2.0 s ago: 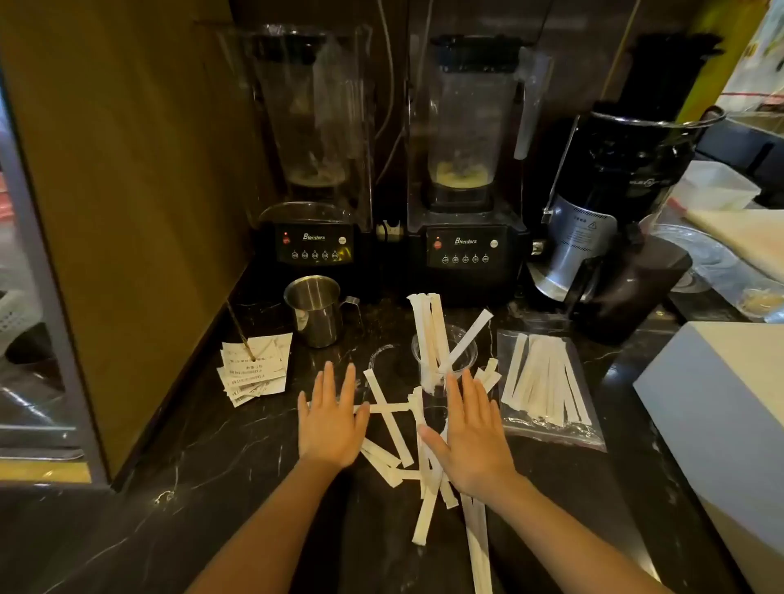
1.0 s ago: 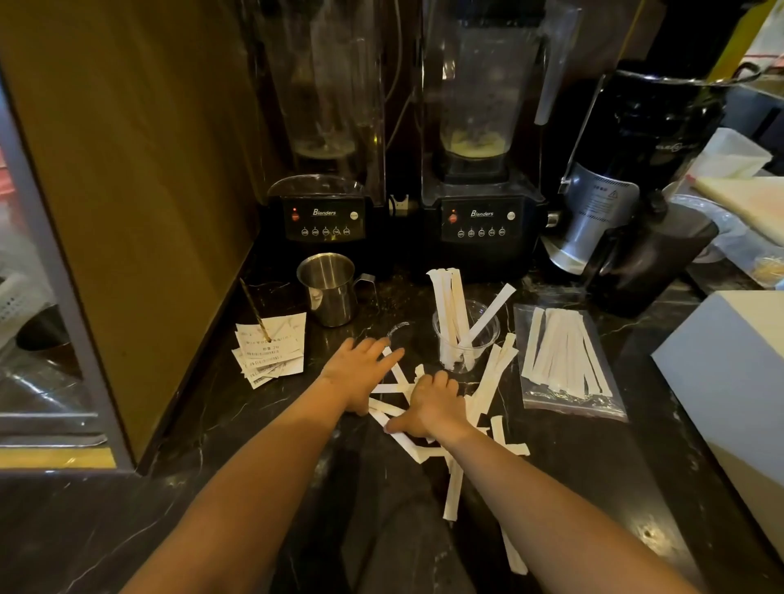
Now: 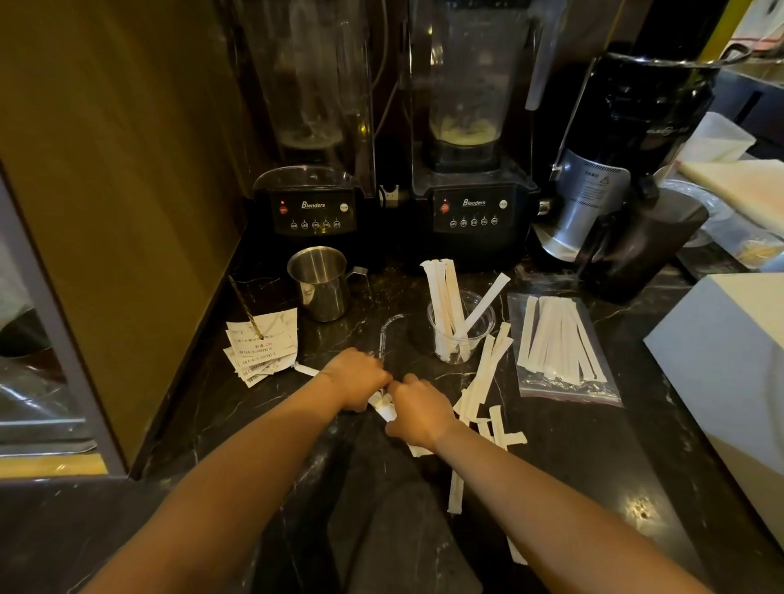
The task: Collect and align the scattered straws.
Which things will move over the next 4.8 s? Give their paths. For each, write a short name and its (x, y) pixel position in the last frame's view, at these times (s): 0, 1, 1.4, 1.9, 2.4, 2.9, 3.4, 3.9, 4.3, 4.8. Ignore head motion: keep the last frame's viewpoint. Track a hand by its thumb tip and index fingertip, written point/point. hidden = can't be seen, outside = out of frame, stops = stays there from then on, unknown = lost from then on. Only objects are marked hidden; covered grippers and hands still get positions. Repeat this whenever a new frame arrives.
bunch of paper-wrapped straws: (377, 402) (372, 357) (406, 333) (407, 317) (386, 349) (376, 372) (348, 414) (341, 438) (346, 440) (345, 427)
left hand: (367, 393)/(384, 379) (384, 362)/(389, 341) (425, 319)/(428, 288) (405, 282)/(355, 247) (403, 319)/(413, 324) (392, 332)/(399, 328) (378, 380)/(370, 383) (369, 408)/(362, 410) (370, 412)/(362, 410) (372, 398)/(364, 397)
right hand: (388, 424)/(390, 387) (391, 378)/(388, 366) (393, 338)/(383, 330) (395, 304)/(379, 297) (377, 324)/(375, 324) (373, 371)/(377, 331) (482, 369)/(498, 358) (465, 366)/(479, 373) (466, 368)/(474, 369) (497, 342)/(497, 352)

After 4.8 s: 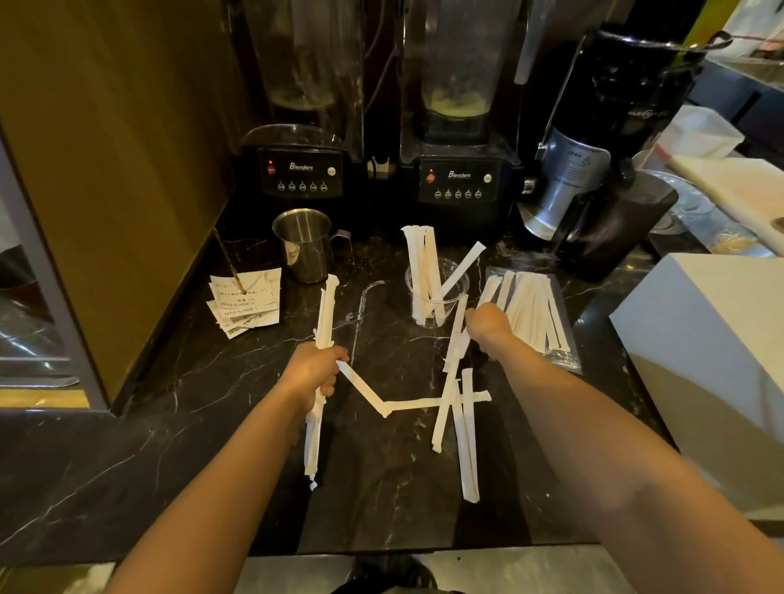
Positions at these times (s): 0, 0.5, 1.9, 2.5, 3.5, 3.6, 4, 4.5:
bunch of paper-wrapped straws: (320, 377) (324, 381) (328, 389) (294, 387) (297, 390) (297, 389) (298, 387) (318, 379)
left hand: (347, 352)/(340, 353) (353, 356)/(349, 359) (357, 371)/(352, 368) (322, 370)/(322, 371) (324, 371)/(321, 370) (325, 369)/(322, 368) (325, 365)/(325, 368) (346, 356)/(343, 356)
right hand: (470, 308)/(471, 319) (490, 336)/(496, 340) (411, 382)/(465, 375) (348, 379)/(414, 347) (381, 357)/(419, 329) (385, 352)/(424, 325) (404, 346)/(430, 330) (426, 355)/(444, 336)

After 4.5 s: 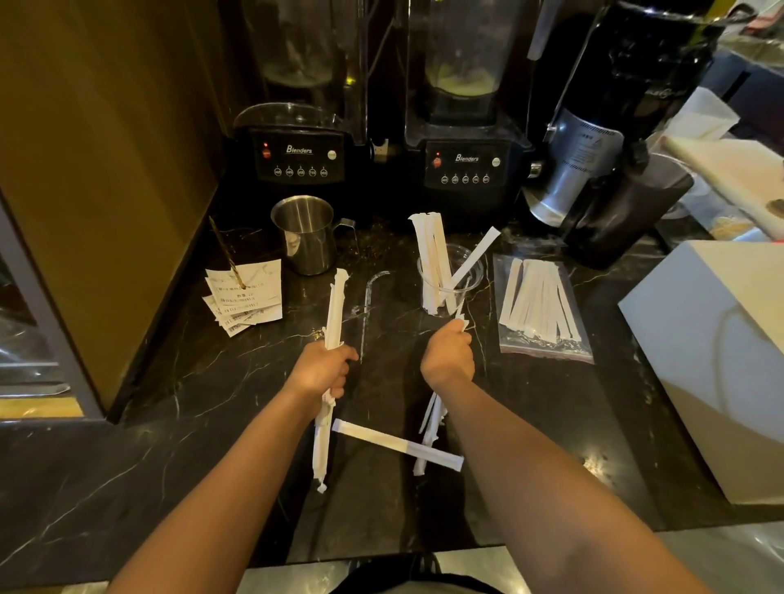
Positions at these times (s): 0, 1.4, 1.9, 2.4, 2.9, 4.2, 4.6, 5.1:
bunch of paper-wrapped straws: (328, 377) (299, 382) (295, 386) (302, 367) (404, 319) (398, 282) (420, 282) (436, 279)
left hand: (357, 353)/(353, 352) (323, 349)/(328, 357) (317, 350)/(323, 358) (327, 331)/(324, 347) (433, 318)/(429, 289) (407, 247)/(405, 256) (412, 251)/(431, 264) (463, 299)/(469, 266)
right hand: (438, 348)/(454, 328) (400, 434)/(384, 415) (391, 428)/(380, 412) (415, 353)/(411, 347) (404, 269)/(403, 260) (393, 314)/(393, 314) (443, 232)/(424, 238) (443, 218)/(431, 202)

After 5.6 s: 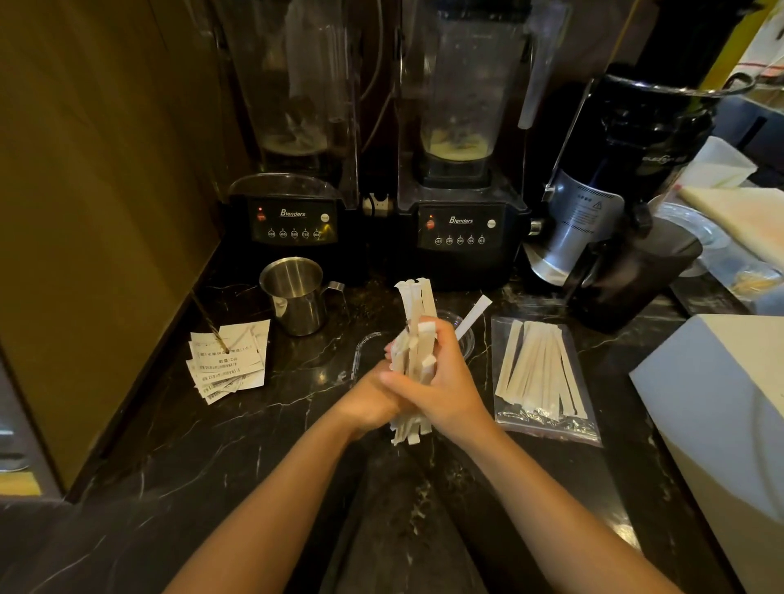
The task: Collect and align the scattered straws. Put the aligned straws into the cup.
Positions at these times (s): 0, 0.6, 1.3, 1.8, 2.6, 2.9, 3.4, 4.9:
bunch of paper-wrapped straws: (413, 374) (413, 374) (413, 375) (417, 340) (449, 307) (446, 320) (456, 326) (456, 326)
left hand: (435, 387)/(445, 370) (424, 395)/(438, 375) (427, 398)/(435, 361) (426, 354)/(435, 329) (455, 311)/(452, 287) (445, 300)/(447, 261) (432, 310)/(436, 264) (549, 429)/(553, 381)
right hand: (377, 375)/(403, 320) (382, 370)/(390, 346) (381, 379)/(391, 351) (394, 316)/(394, 309) (438, 282)/(449, 254) (447, 290)/(438, 274) (425, 310)/(429, 274) (556, 418)/(577, 370)

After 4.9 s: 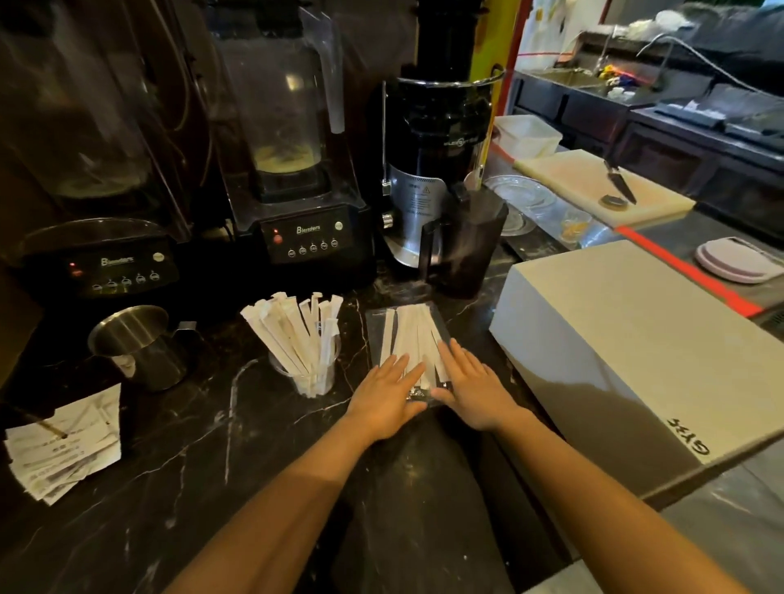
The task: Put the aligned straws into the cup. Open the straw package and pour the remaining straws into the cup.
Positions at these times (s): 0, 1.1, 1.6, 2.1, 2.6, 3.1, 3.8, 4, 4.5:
clear plastic zip bag: (412, 347) (412, 347) (420, 356) (392, 357) (398, 368) (405, 361) (425, 354) (427, 346) (422, 341)
bunch of paper-wrapped straws: (412, 342) (413, 342) (416, 354) (391, 377) (397, 388) (408, 381) (419, 363) (424, 353) (423, 351)
left hand: (426, 400)/(423, 355) (407, 387)/(412, 378) (405, 315)/(408, 310) (430, 275)/(429, 312) (412, 303)/(419, 335) (405, 303)/(412, 325) (384, 299)/(373, 301) (405, 293)/(394, 296) (457, 275)/(442, 281)
right hand: (428, 387)/(439, 339) (425, 396)/(424, 383) (423, 346)/(423, 357) (407, 296)/(400, 302) (408, 316)/(403, 336) (413, 315)/(406, 325) (483, 322)/(486, 337) (483, 330)/(487, 325) (465, 324)/(444, 315)

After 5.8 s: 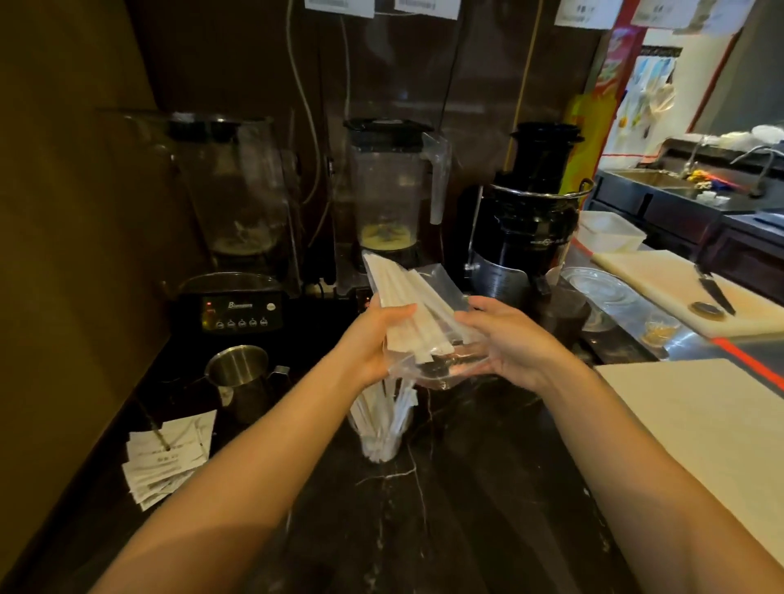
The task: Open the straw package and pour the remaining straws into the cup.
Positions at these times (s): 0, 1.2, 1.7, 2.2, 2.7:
clear plastic zip bag: (420, 321) (375, 310) (391, 245) (486, 263) (497, 395)
bunch of paper-wrapped straws: (412, 312) (383, 392) stops
left hand: (418, 313)/(415, 289) (365, 309)/(374, 285) (362, 229)/(384, 214) (464, 283)/(446, 249) (485, 440)/(482, 413)
right hand: (448, 316)/(458, 297) (397, 316)/(390, 302) (442, 240)/(419, 241) (532, 297)/(529, 314) (534, 416)/(543, 418)

